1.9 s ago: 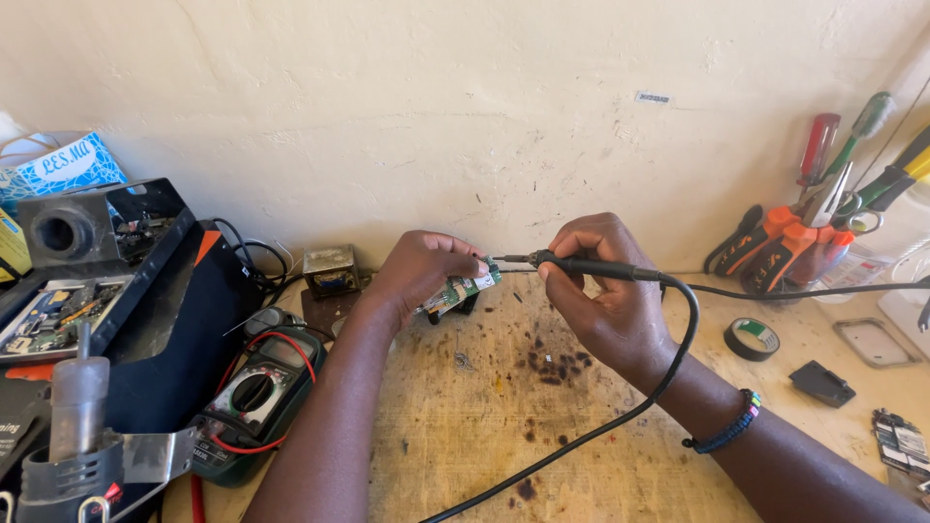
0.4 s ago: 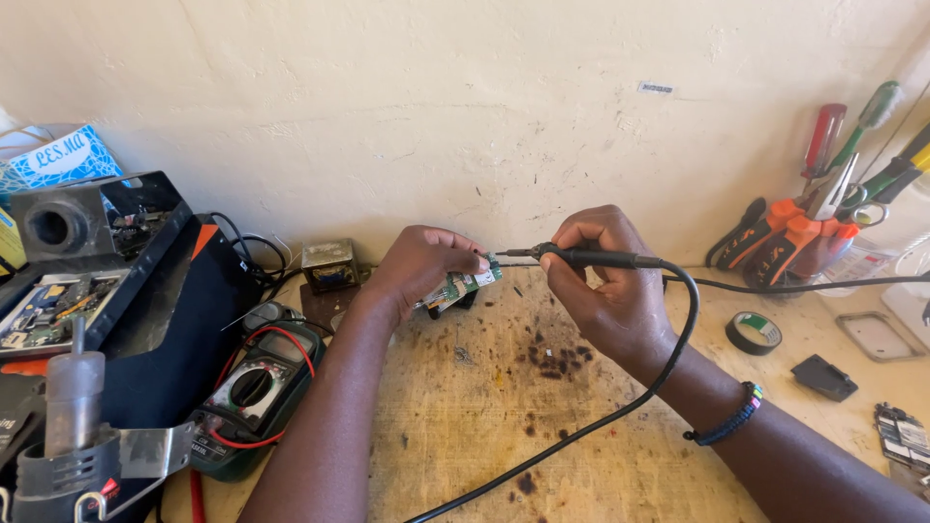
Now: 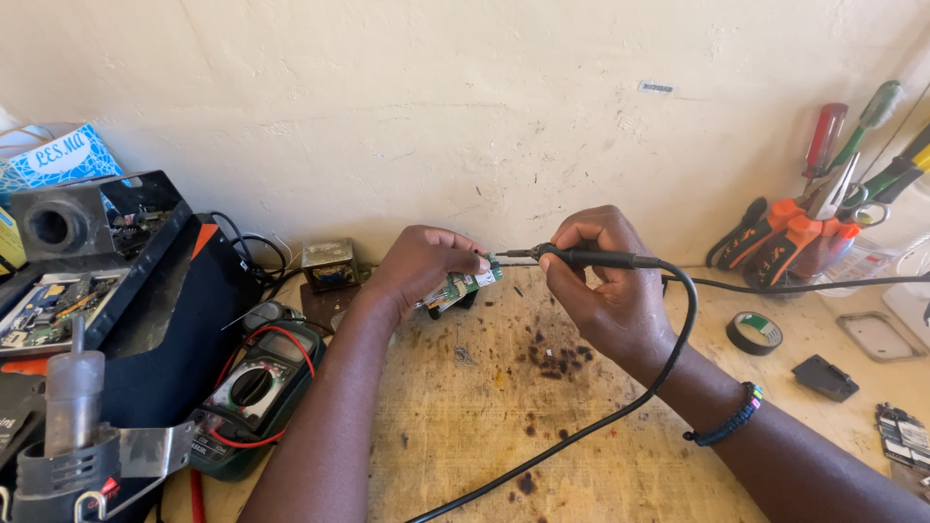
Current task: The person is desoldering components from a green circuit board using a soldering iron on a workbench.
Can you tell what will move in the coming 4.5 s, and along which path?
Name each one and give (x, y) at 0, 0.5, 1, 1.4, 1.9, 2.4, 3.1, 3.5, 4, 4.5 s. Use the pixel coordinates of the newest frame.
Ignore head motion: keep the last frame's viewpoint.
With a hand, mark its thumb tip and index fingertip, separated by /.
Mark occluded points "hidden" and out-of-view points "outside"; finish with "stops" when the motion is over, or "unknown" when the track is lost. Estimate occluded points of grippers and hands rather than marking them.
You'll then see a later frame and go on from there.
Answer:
green circuit board: (464, 285) (463, 285) (463, 285) (463, 286) (463, 285) (464, 286) (443, 261) (339, 191) stops
black soldering iron: (578, 257) (579, 257) (578, 257) (576, 259) (577, 258) (577, 260) (586, 252) (458, 227) (383, 226) (376, 228)
left hand: (476, 266)/(483, 257) (478, 265)/(484, 257) (481, 267)/(484, 258) (480, 267)/(486, 259) (477, 267)/(484, 258) (477, 265)/(483, 256) (465, 239)/(464, 233) (343, 166)/(341, 147) (340, 159)/(336, 142) (333, 163)/(334, 147)
right hand: (549, 251)/(562, 245) (546, 251)/(562, 246) (547, 250)/(561, 245) (546, 253)/(561, 249) (546, 252)/(560, 250) (548, 252)/(563, 248) (555, 247)/(568, 241) (427, 239)/(437, 231) (361, 244)/(362, 238) (357, 249)/(357, 244)

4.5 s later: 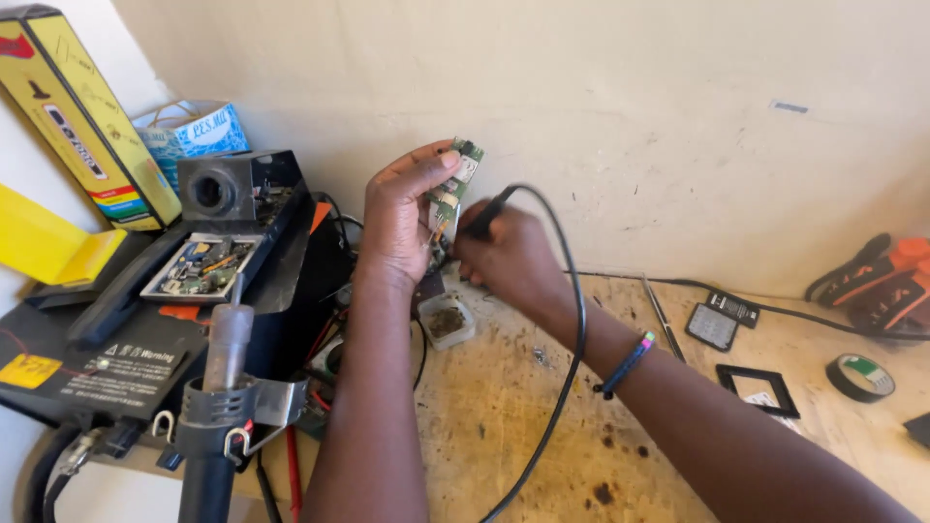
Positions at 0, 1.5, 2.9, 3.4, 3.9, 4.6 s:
green circuit board: (452, 187) (565, 279) (554, 288) stops
black soldering iron: (477, 225) (728, 238) (699, 264) stops
left hand: (456, 160)/(452, 146) (592, 263)/(590, 246) (579, 271)/(580, 264) stops
right hand: (458, 244)/(456, 239) (725, 228)/(735, 227) (669, 264)/(678, 255) (669, 264)/(680, 256) (667, 267)/(675, 259) (666, 269)/(674, 261)

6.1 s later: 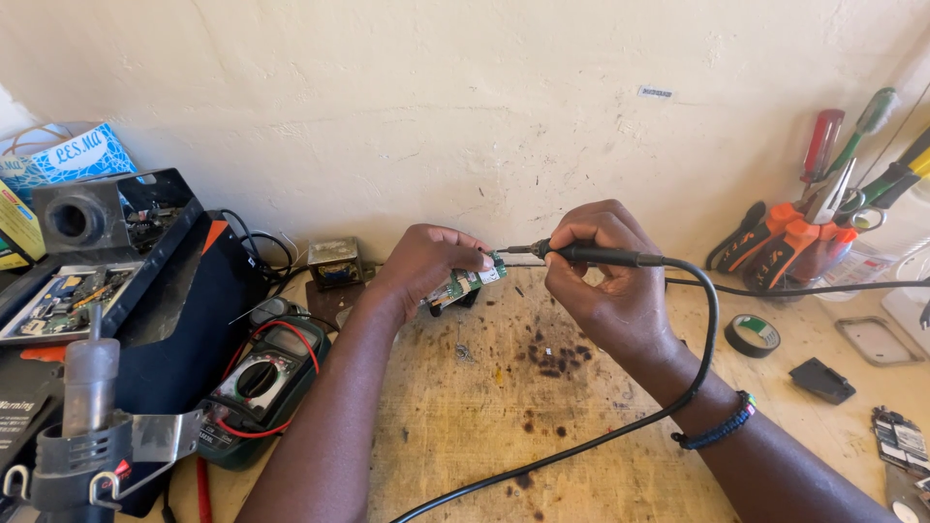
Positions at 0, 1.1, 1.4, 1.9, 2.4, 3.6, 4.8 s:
green circuit board: (465, 283) (340, 202) (334, 198) (373, 218) (505, 340) hidden (492, 350)
black soldering iron: (578, 253) (431, 224) (411, 221) (539, 170) (615, 212) (28, 105) (43, 229)
left hand: (482, 262)/(486, 253) (350, 176)/(348, 158) (345, 175)/(343, 157) (384, 183)/(383, 168) (544, 340)/(543, 322) (512, 322)/(510, 298) (521, 346)/(524, 330)
right hand: (551, 256)/(552, 246) (393, 240)/(400, 229) (373, 243)/(371, 234) (491, 176)/(489, 175) (591, 180)/(593, 175) outside (530, 273)/(519, 260)

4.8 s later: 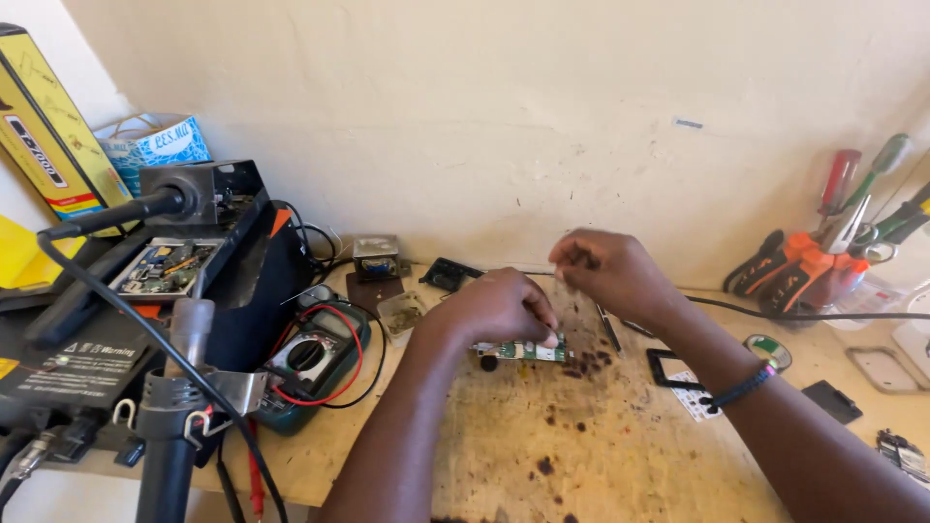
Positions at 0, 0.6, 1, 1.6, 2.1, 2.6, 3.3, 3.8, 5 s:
green circuit board: (523, 350) (521, 337) (525, 308) (531, 296) stops
left hand: (551, 348)/(554, 334) (551, 338)/(558, 330) (556, 298)/(555, 281) (554, 290)/(558, 267) (555, 285)/(559, 266) (557, 285)/(562, 268) (557, 285)/(564, 269) (561, 284)/(565, 269) (566, 287)/(562, 245)
right hand: (563, 281)/(554, 270) (569, 360)/(571, 349) (587, 289)/(582, 283) (578, 263)/(571, 256) (573, 266)/(569, 259) stops

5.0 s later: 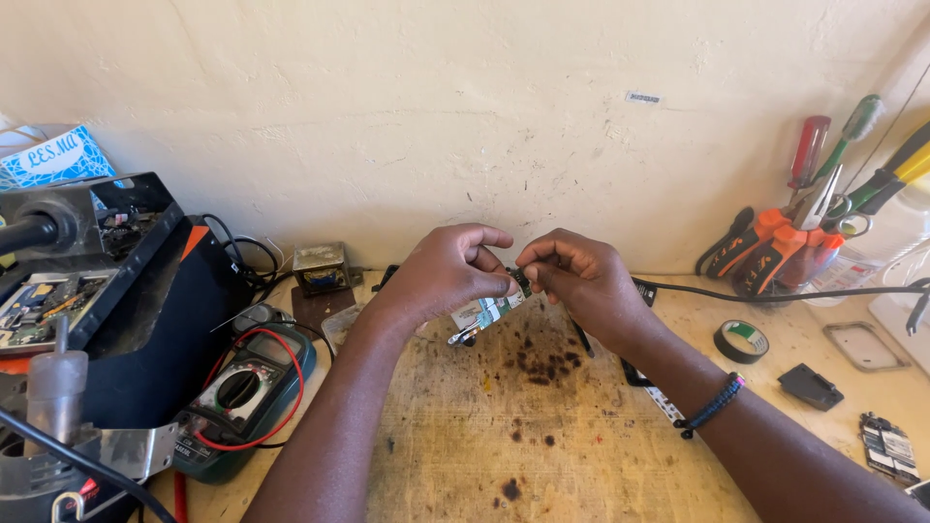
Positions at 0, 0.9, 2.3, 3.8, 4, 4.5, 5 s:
left hand: (517, 292)/(513, 244) (518, 287)/(524, 242) (517, 284)/(518, 267) (519, 281)/(519, 265) (519, 278)/(514, 263) (513, 264)/(507, 247) (521, 271)/(510, 256)

